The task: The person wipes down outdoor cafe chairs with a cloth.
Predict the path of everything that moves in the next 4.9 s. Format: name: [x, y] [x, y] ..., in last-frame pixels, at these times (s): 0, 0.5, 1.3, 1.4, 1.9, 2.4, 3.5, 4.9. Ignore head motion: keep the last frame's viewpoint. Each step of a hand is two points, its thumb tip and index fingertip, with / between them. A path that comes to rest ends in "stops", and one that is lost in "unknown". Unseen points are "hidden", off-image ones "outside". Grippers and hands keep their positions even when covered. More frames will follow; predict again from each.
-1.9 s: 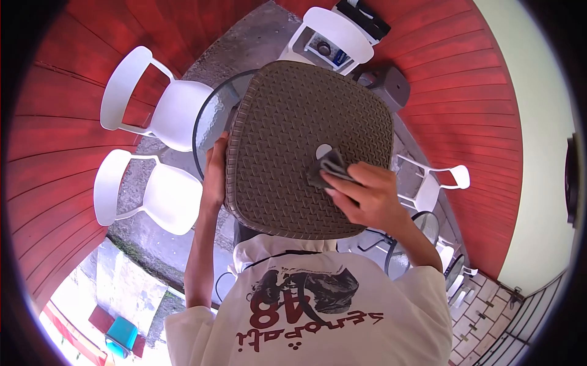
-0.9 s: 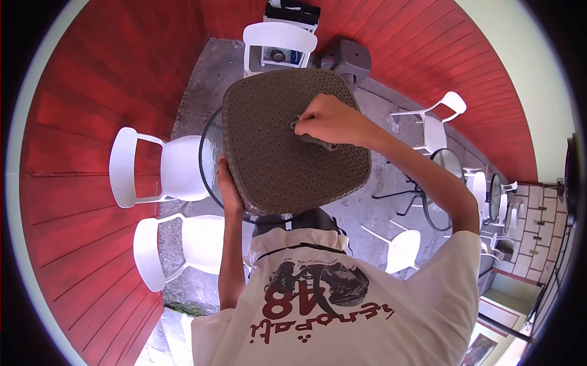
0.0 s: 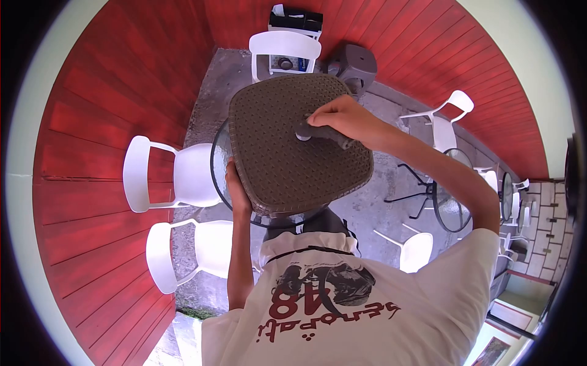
brown woven plastic stool: [296, 146] [297, 144] [298, 147] [298, 147] [298, 145] [289, 146] [258, 158] hidden
dark gray cloth: [321, 134] [377, 147] [284, 204] [302, 195] [296, 196] [287, 181] [270, 210] [347, 205]
left hand: [228, 162]/[246, 154] [226, 164]/[243, 154] [228, 163]/[249, 160] [227, 164]/[247, 162] [228, 162]/[248, 159] [226, 165]/[247, 166] [226, 162]/[244, 170] unknown
right hand: [314, 121]/[311, 125] [367, 158]/[371, 142] [286, 226]/[272, 207] [307, 214]/[295, 196] [293, 216]/[284, 196] [293, 201]/[275, 188] [291, 219]/[269, 223] [351, 215]/[346, 210]

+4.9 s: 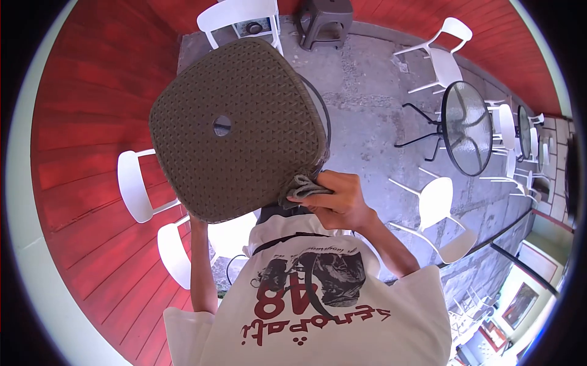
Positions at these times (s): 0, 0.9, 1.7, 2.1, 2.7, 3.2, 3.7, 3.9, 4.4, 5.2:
brown woven plastic stool: hidden hidden hidden hidden [232, 130] [234, 134] [218, 143] [208, 142] [224, 134] [198, 110]
dark gray cloth: [302, 189] [310, 84] [277, 54] [226, 40] [205, 52] [137, 124] [134, 154] [135, 106] [224, 45] [351, 165]
right hand: [312, 200]/[298, 199] [313, 103]/[305, 91] [281, 58]/[276, 58] [229, 37]/[227, 46] [214, 48]/[208, 58] [138, 125]/[139, 130] [144, 156]/[142, 160] [142, 114]/[137, 115] [226, 41]/[225, 34] [350, 171]/[350, 156]

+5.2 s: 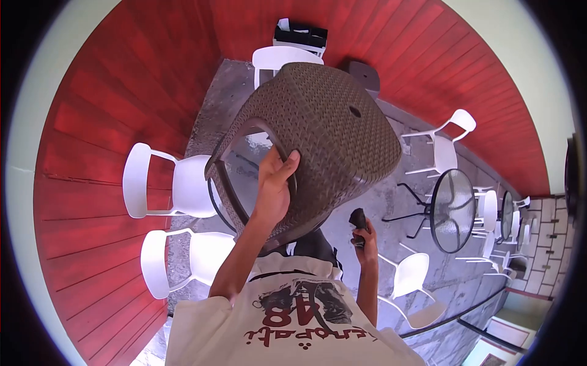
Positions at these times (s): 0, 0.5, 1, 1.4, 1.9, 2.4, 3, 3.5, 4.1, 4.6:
brown woven plastic stool: [298, 151] [305, 152] [292, 164] [285, 172] [282, 176] [308, 177] [318, 170] [287, 169] [292, 163] [292, 164]
dark gray cloth: [358, 225] [355, 232] [367, 224] [360, 226] [356, 212] [354, 204] [354, 225] [358, 174] [343, 177] [354, 158]
left hand: [296, 152]/[301, 135] [332, 101]/[320, 89] [342, 120]/[336, 110] [335, 141]/[332, 134] [336, 158]/[325, 149] [357, 195]/[347, 190] [360, 204]/[364, 191] [314, 114]/[302, 99] [314, 116]/[299, 106] [314, 118]/[301, 106]
right hand: [357, 229]/[358, 218] [357, 238]/[352, 225] [375, 233]/[366, 215] [368, 233]/[360, 216] [356, 219]/[356, 205] [371, 212]/[353, 194] [362, 217]/[343, 214] [356, 167]/[355, 170] [339, 175]/[343, 170] [343, 164]/[351, 160]

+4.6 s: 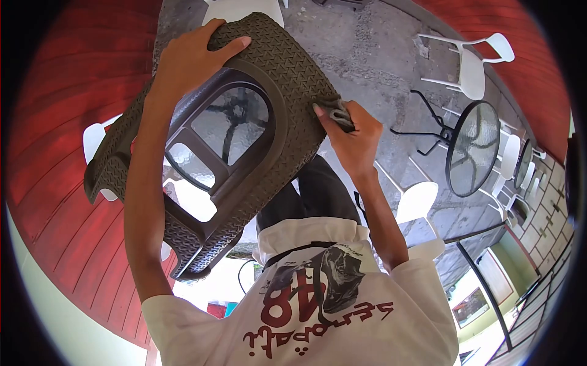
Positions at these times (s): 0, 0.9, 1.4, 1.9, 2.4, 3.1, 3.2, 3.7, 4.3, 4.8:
brown woven plastic stool: [216, 142] [222, 152] [212, 160] [214, 162] [214, 159] [205, 158] [206, 157] [206, 158] [207, 163] [204, 164]
dark gray cloth: [336, 113] [356, 141] [331, 184] [326, 187] [325, 73] [324, 73] [327, 78] [325, 188] [329, 139] [312, 79]
left hand: [244, 43]/[221, 23] [270, 51]/[256, 32] [264, 63]/[244, 68] [262, 59]/[242, 71] [262, 61]/[244, 72] [261, 58]/[244, 67] [261, 57]/[244, 67] [262, 56]/[243, 65] [264, 62]/[247, 68] [262, 61]/[246, 68]
right hand: [313, 125]/[328, 117] [342, 135]/[348, 139] [318, 183]/[332, 176] [312, 189]/[323, 185] [313, 79]/[327, 80] [312, 78]/[322, 76] [315, 82]/[325, 84] [314, 185]/[324, 187] [313, 139]/[325, 138] [301, 88]/[314, 81]

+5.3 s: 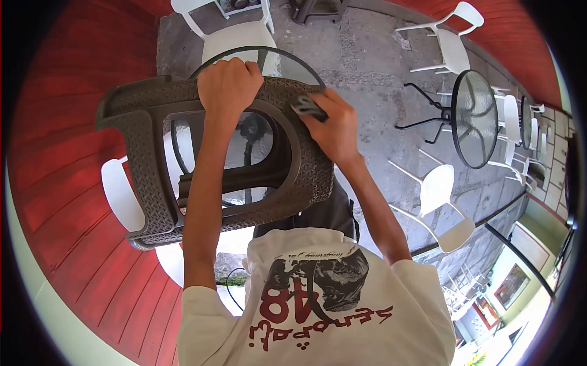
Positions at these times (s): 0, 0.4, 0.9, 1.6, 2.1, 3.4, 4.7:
brown woven plastic stool: [222, 154] [220, 149] [221, 149] [222, 147] [221, 148] [221, 134] [226, 139]
dark gray cloth: [308, 108] [320, 139] [294, 88] [316, 82] [294, 93] [342, 105] [315, 153]
left hand: [247, 63]/[235, 77] [247, 58]/[237, 73] [247, 57]/[236, 71] [247, 54]/[237, 70] [244, 51]/[239, 58] [223, 34]/[208, 44] [227, 77]/[198, 66]
right hand: [304, 114]/[308, 99] [316, 142]/[317, 127] [291, 97]/[295, 82] [307, 89]/[311, 79] [293, 102]/[293, 87] [332, 108]/[339, 100] [305, 185]/[309, 148]

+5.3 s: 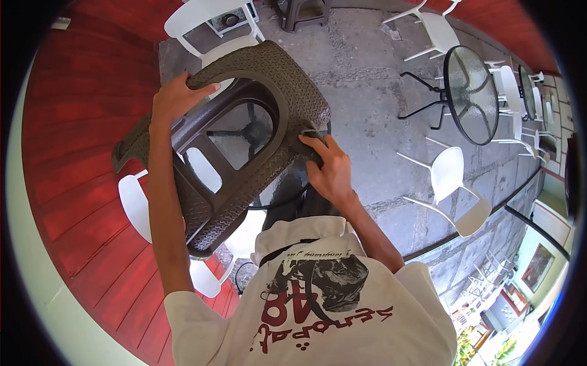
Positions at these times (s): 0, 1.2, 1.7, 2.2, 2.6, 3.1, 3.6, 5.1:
brown woven plastic stool: [225, 142] [229, 139] [232, 140] [237, 134] [240, 133] [238, 135] [237, 136] [243, 143]
dark gray cloth: [309, 139] [313, 121] [317, 112] [303, 115] [289, 158] [258, 235] [272, 246] [260, 233]
left hand: [217, 88]/[191, 84] [218, 87]/[192, 86] [218, 85]/[186, 86] [218, 79]/[184, 89] [219, 78]/[188, 91] [218, 78]/[187, 91] [215, 75]/[180, 78] [220, 76]/[188, 85]
right hand: [309, 160]/[305, 139] [311, 134]/[308, 119] [312, 129]/[312, 111] [302, 131]/[296, 115] [292, 171]/[283, 154] [262, 251]/[249, 237] [281, 258]/[267, 243] [272, 247]/[254, 237]

